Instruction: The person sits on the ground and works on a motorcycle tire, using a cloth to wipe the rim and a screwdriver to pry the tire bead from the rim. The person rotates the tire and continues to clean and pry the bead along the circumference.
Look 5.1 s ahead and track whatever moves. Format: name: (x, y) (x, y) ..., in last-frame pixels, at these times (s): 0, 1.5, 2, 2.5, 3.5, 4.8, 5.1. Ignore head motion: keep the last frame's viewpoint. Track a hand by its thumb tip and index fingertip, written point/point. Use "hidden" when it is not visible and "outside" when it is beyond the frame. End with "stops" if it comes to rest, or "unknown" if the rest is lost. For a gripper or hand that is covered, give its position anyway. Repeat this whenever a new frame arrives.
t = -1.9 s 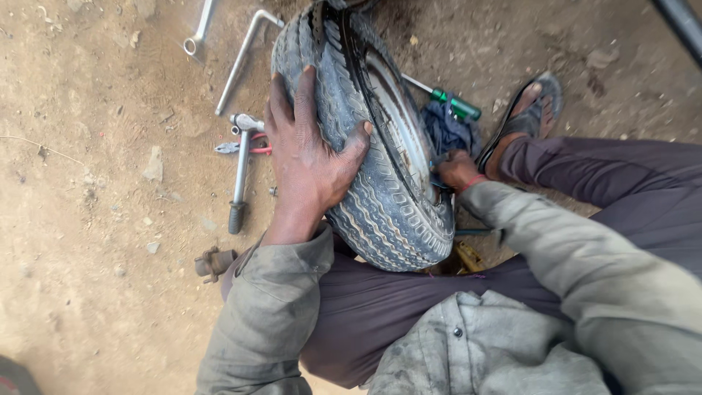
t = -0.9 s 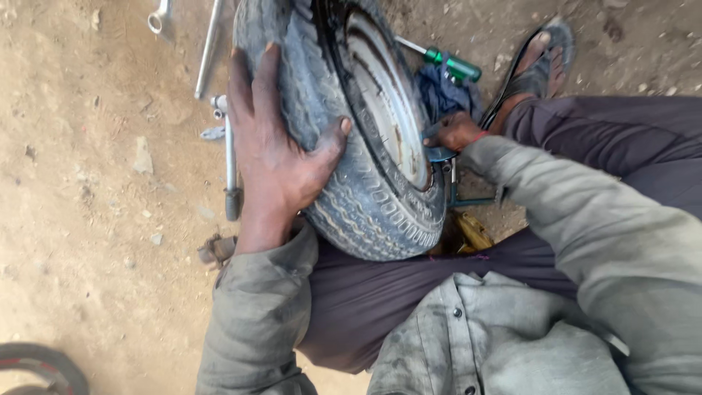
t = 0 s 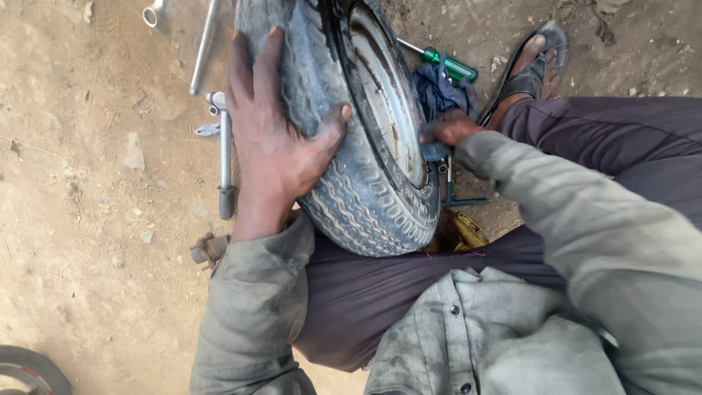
small blue piece of sandpaper: (433, 145) (428, 132) (430, 141) (429, 132) (419, 121) (412, 103) (412, 101)
left hand: (343, 111)/(275, 39) (342, 107)/(275, 35) (342, 108)/(275, 39) (341, 106)/(274, 36) (341, 97)/(273, 22) (361, 102)/(285, 28) (358, 97)/(286, 23)
right hand: (421, 134)/(421, 129) (422, 123)/(428, 121) (419, 127)/(424, 127) (420, 125)/(431, 121) (410, 123)/(428, 115) (406, 101)/(414, 93) (406, 104)/(412, 99)

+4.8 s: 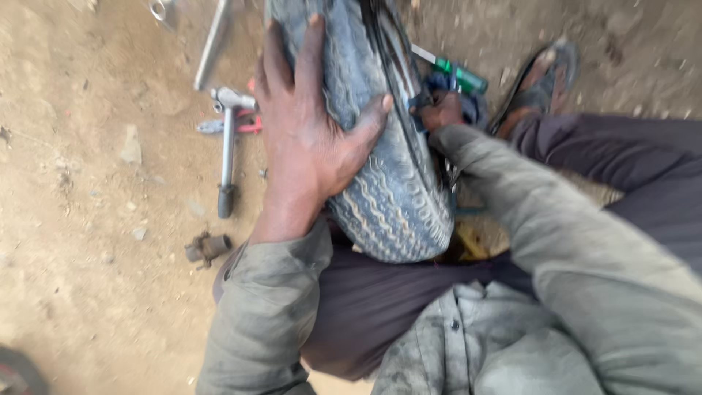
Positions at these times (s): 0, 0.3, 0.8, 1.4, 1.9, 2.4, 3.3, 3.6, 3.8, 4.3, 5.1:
small tire on a metal rim: (360, 115) (363, 110) (374, 107) (369, 110) (368, 110) (362, 111) (363, 108) (360, 111) (358, 109) (362, 105) (363, 105)
small blue piece of sandpaper: (419, 110) (421, 106) (424, 117) (420, 103) (423, 118) (421, 116) (424, 99) (418, 103) (416, 93) (411, 71) (410, 68)
left hand: (383, 107)/(313, 27) (381, 102)/(315, 22) (391, 108)/(327, 18) (375, 112)/(317, 24) (367, 104)/(306, 20) (364, 112)/(307, 27) (366, 96)/(309, 11) (369, 103)/(313, 16) (370, 99)/(313, 12) (374, 98)/(319, 7) (377, 94)/(321, 4)
right hand: (414, 107)/(422, 100) (413, 111)/(419, 105) (408, 108)/(417, 105) (409, 113)/(416, 109) (405, 114)/(421, 116) (404, 110)/(408, 111) (416, 102)/(416, 86) (416, 114)/(422, 104) (411, 100)/(419, 91) (403, 86)/(407, 73) (404, 78)/(405, 63)

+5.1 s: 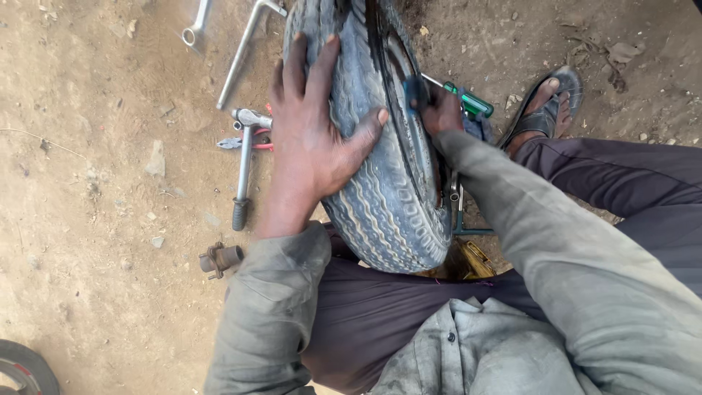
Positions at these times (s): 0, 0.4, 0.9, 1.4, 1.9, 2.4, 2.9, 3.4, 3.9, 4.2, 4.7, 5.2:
small tire on a metal rim: (367, 129) (372, 128) (370, 131) (367, 135) (373, 135) (374, 135) (371, 138) (370, 159) (386, 145) (375, 141) (371, 151) (380, 153)
small blue piece of sandpaper: (415, 94) (411, 82) (414, 85) (443, 29) (501, 76) (501, 85) stops
blue cloth rag: (474, 126) (474, 126) (474, 126) (474, 126) (474, 126) (457, 142) (420, 68) (407, 64) (446, 186) (443, 215) (376, 161) outside
left hand: (381, 120)/(331, 40) (383, 120)/(333, 43) (382, 131)/(333, 52) (369, 129)/(323, 53) (373, 129)/(329, 53) (372, 121)/(327, 49) (370, 129)/(327, 54) (367, 154)/(326, 76) (402, 138)/(364, 59) (378, 131)/(345, 50) (387, 168)/(321, 61) (389, 152)/(336, 53)
right hand: (412, 102)/(413, 88) (415, 92)/(425, 92) (406, 90)/(413, 85) (440, 38)/(456, 36) (486, 70)/(532, 54) (458, 128)/(463, 127) (416, 65)/(416, 55) (381, 90)/(389, 54) (438, 173)/(426, 161) (415, 187)/(397, 179) (387, 146)/(380, 114) outside

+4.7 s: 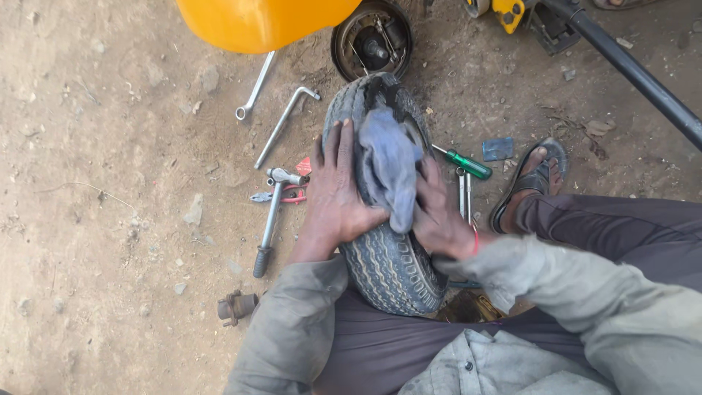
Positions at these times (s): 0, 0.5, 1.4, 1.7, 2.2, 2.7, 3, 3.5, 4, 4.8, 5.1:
small tire on a metal rim: (385, 194) (393, 196) (410, 191) (403, 191) (392, 195) (373, 198) stops
blue cloth rag: (391, 165) (383, 52) (483, 277) (515, 284) (501, 201) (486, 185) (457, 158) (418, 182) (402, 153) (457, 113) (438, 168)
left hand: (399, 206)/(347, 121) (401, 193)/(360, 115) (435, 164)/(393, 111) (439, 171)/(391, 111) (427, 207)/(394, 124) (400, 202)/(361, 134) (444, 211)/(418, 117) (421, 208)/(405, 132) (414, 167)/(383, 110) (469, 212)/(466, 138) (437, 202)/(442, 139)
right hand: (399, 189)/(394, 163) (402, 57)/(403, 55) (508, 262)/(502, 257) (528, 233)/(517, 205) (464, 183)/(429, 168) (444, 185)/(470, 191) (448, 135)/(432, 137) (430, 231)/(405, 158) (431, 253)/(406, 199) (471, 102)/(444, 115) (433, 206)/(416, 180)

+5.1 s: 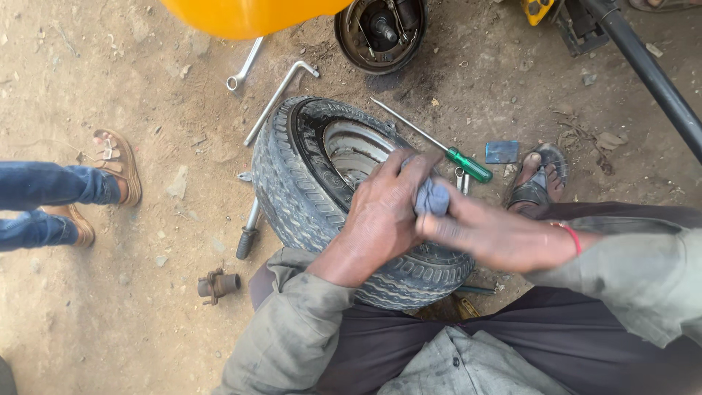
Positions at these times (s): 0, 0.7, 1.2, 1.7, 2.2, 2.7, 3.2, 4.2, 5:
small tire on a metal rim: (362, 203) (362, 203) (362, 203) (363, 200) (359, 198) (359, 198) (360, 197) (366, 182) (362, 176)
blue cloth rag: (432, 199) (446, 194) (458, 195) (462, 208) (466, 231) (463, 220) (477, 184) (417, 86) (420, 81)
left hand: (429, 216)/(442, 150) (438, 215)/(424, 166) (443, 236)/(433, 135) (423, 234)/(429, 191) (429, 236)/(439, 208) (432, 234)/(438, 196) (452, 283)/(432, 219) (475, 276)/(488, 231) (485, 254)/(493, 211)
right hand: (423, 226)/(409, 188) (430, 240)/(418, 136) (442, 206)/(438, 148) (452, 233)/(466, 204) (467, 245)/(490, 221) (468, 246)/(454, 201) (491, 165)/(472, 145) (413, 47)/(412, 32) (412, 68)/(411, 61)

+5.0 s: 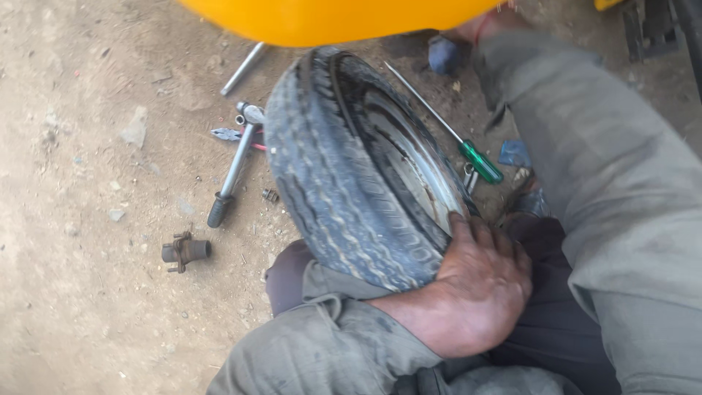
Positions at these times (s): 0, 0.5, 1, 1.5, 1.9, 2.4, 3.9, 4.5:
small tire on a metal rim: (371, 176) (369, 180) (370, 189) (365, 216) (359, 213) (359, 213) (398, 190) (428, 119)
blue cloth rag: (442, 53) (431, 78) (464, 193) (549, 240) (515, 218) (546, 178) (658, 183) (470, 240)
left hand: (501, 295)/(516, 246) (487, 298)/(506, 241) (466, 258)/(466, 220) (546, 292)/(539, 226) (532, 261)/(521, 191) (526, 205)/(542, 182) (496, 157)/(511, 113) (497, 95)/(491, 36)
right hand: (437, 36)/(436, 24) (400, 37)/(396, 42) (467, 191)/(435, 167) (531, 236)/(558, 194) (533, 226)/(485, 214) (561, 193)/(547, 178) (622, 218)/(619, 186) (481, 224)/(460, 173)

